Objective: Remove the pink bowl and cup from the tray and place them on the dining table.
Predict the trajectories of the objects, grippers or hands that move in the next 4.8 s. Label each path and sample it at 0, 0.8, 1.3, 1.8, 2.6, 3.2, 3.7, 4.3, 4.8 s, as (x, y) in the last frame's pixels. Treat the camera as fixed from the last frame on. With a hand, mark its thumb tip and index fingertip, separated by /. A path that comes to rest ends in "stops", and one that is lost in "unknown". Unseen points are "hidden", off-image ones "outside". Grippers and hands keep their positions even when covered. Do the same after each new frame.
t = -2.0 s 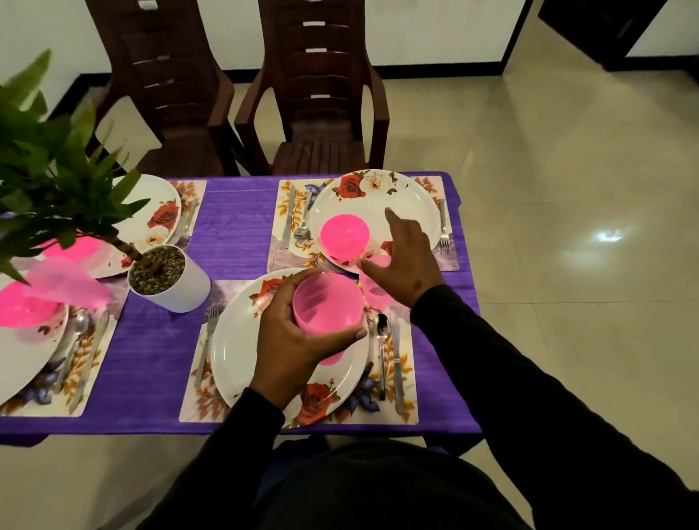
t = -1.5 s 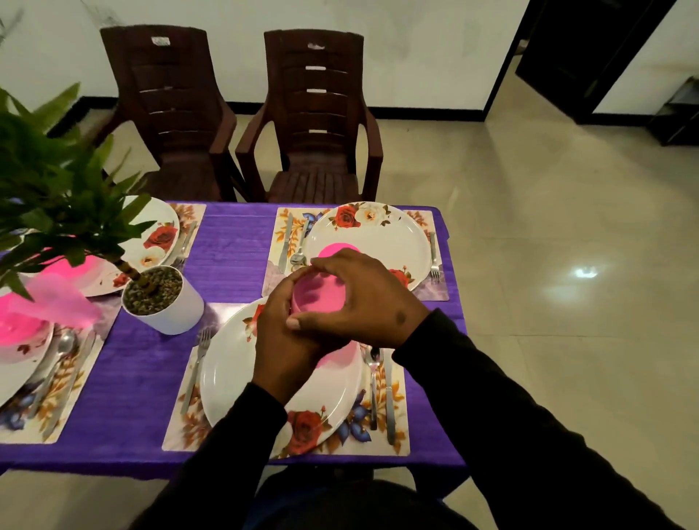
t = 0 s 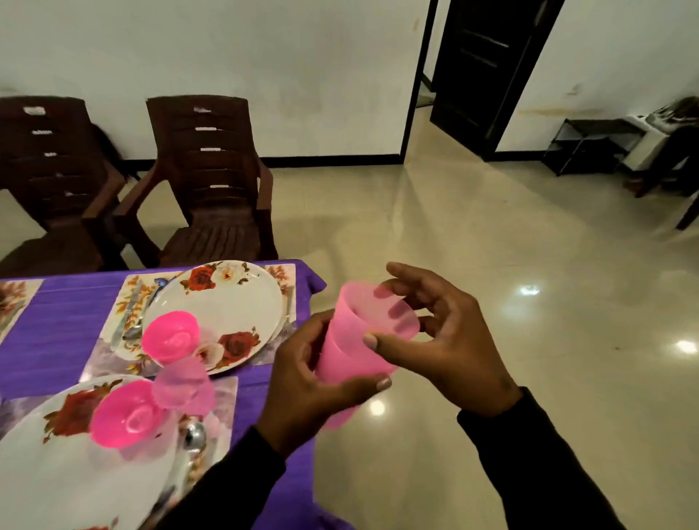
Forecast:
translucent pink cup: (369, 322) (528, 264) (505, 178) (471, 143) (303, 138) (208, 201) (150, 239) (84, 329) (104, 365)
translucent pink cup: (343, 377) (476, 324) (443, 218) (441, 157) (311, 148) (253, 190) (245, 190) (169, 222) (134, 231)
left hand: (384, 377)/(350, 312) (510, 339)/(455, 292) (463, 228)/(433, 204) (459, 164)/(429, 149) (328, 143)/(291, 148) (260, 180)/(234, 196) (246, 181)/(234, 197) (165, 207)/(160, 239) (123, 216)/(133, 250)
right hand: (365, 341)/(389, 265) (565, 260)/(567, 212) (511, 166)/(524, 134) (475, 135)/(482, 110) (314, 118)/(290, 107) (222, 175)/(179, 172) (167, 205)/(111, 211) (104, 283)/(44, 309) (113, 316)/(72, 358)

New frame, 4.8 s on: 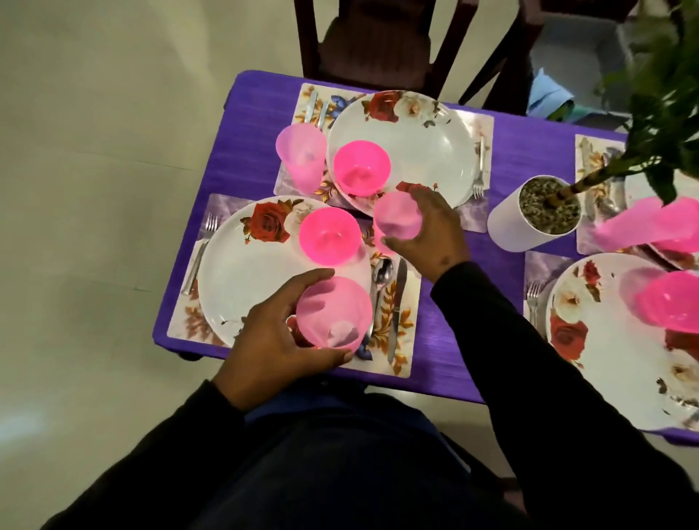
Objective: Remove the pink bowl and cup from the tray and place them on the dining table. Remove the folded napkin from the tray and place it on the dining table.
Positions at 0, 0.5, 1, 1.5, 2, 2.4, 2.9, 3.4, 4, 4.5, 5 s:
translucent pink cup: (334, 315) (363, 291) (371, 284) (483, 296) (660, 314) outside outside outside outside stops
left hand: (357, 358)/(333, 271) (380, 328)/(363, 247) (385, 321)/(372, 244) (499, 343)/(492, 254) (675, 366)/(656, 301) outside outside outside outside outside outside
right hand: (380, 240)/(406, 190) (382, 239)/(410, 195) (396, 227)/(431, 187) (464, 307)/(484, 264) outside outside outside outside outside outside outside

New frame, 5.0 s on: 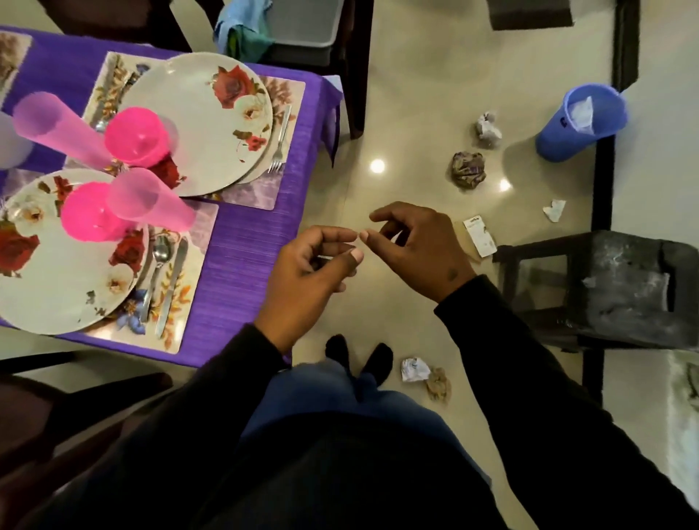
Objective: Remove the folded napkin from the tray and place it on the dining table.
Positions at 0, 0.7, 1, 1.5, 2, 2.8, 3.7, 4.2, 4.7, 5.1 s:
light blue napkin: (242, 19) (242, 19) (242, 19) (242, 19) (242, 19) (241, 20) outside outside outside outside
left hand: (357, 250)/(354, 237) (416, 23)/(419, 18) outside outside outside (214, 25)/(199, 37) outside outside outside outside
right hand: (361, 230)/(369, 217) outside outside outside outside outside outside outside outside outside

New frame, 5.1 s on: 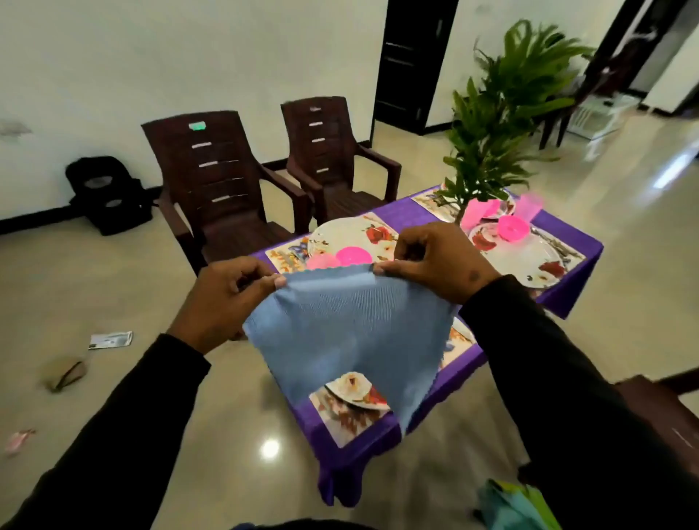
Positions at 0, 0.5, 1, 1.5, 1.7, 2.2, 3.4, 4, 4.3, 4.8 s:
light blue napkin: (349, 333) (299, 251) (329, 199) (328, 178) (328, 166) (326, 183) (334, 229) (357, 211) (339, 196) (329, 164)
left hand: (288, 276)/(273, 291) (236, 204)/(237, 208) (250, 162)/(245, 165) (219, 142)/(218, 144) (204, 145)/(208, 138) (274, 148)/(270, 149) (307, 166)/(301, 162) (284, 186)/(261, 175) (271, 148)/(258, 148) (258, 80)/(248, 69)
right hand: (374, 268)/(401, 266) (373, 184)/(363, 184) (397, 118)/(396, 116) (379, 94)/(385, 94) (392, 87)/(386, 86) (345, 123)/(346, 122) (328, 177)/(326, 168) (348, 134)/(346, 127) (352, 116)/(352, 114) (358, 93)/(352, 82)

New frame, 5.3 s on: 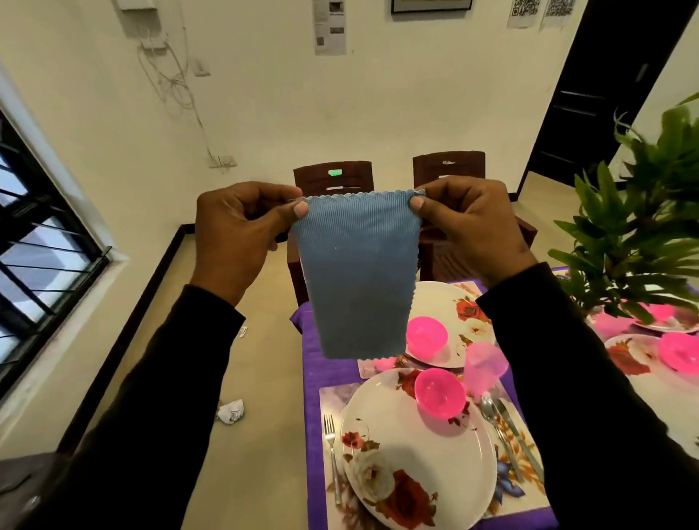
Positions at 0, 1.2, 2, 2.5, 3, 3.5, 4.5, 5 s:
light blue napkin: (359, 273) (575, 339) (631, 344) (661, 441) (649, 459) (664, 387) (572, 442) (562, 444)
left hand: (302, 199)/(297, 190) (527, 301)/(529, 299) (602, 318)/(602, 306) (648, 481)/(652, 474) (613, 453)/(617, 445) (660, 406)/(657, 395) (536, 418)/(534, 413) (518, 409)/(512, 405)
right hand: (416, 197)/(409, 192) (636, 289)/(635, 286) (691, 302)/(687, 299) outside (685, 440)/(688, 436) outside (595, 406)/(589, 409) (575, 396)/(571, 400)

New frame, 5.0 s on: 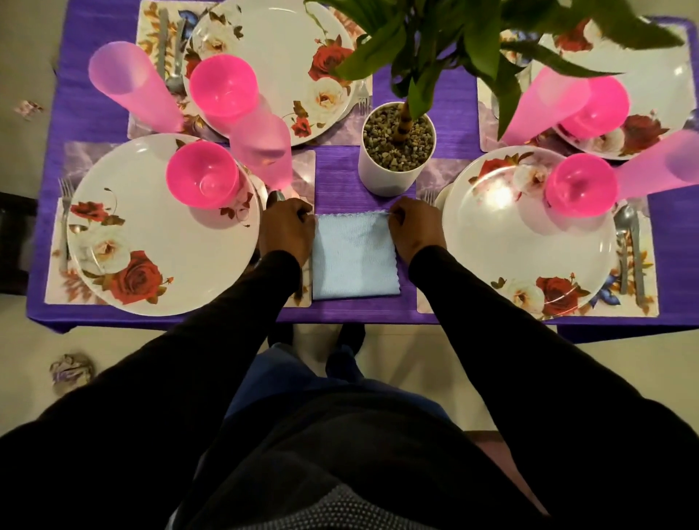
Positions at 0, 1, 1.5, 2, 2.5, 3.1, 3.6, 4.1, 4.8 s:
light blue napkin: (354, 256) (361, 248) (361, 247) (343, 244) stops
teal napkin: hidden hidden hidden hidden (249, 441) (249, 441) (249, 441) (241, 434) outside
left hand: (306, 213)/(308, 207) (328, 207)/(317, 201) (325, 269)/(316, 264) (366, 246)/(359, 246) (400, 239)/(400, 243) (355, 450)/(360, 452) (270, 475)/(263, 474) (257, 456)/(254, 455) outside
right hand: (393, 211)/(391, 214) (403, 212)/(404, 199) (380, 280)/(387, 263) (377, 241)/(385, 226) (421, 245)/(416, 236) (357, 455)/(351, 450) (281, 460)/(268, 442) (253, 438)/(248, 439) outside

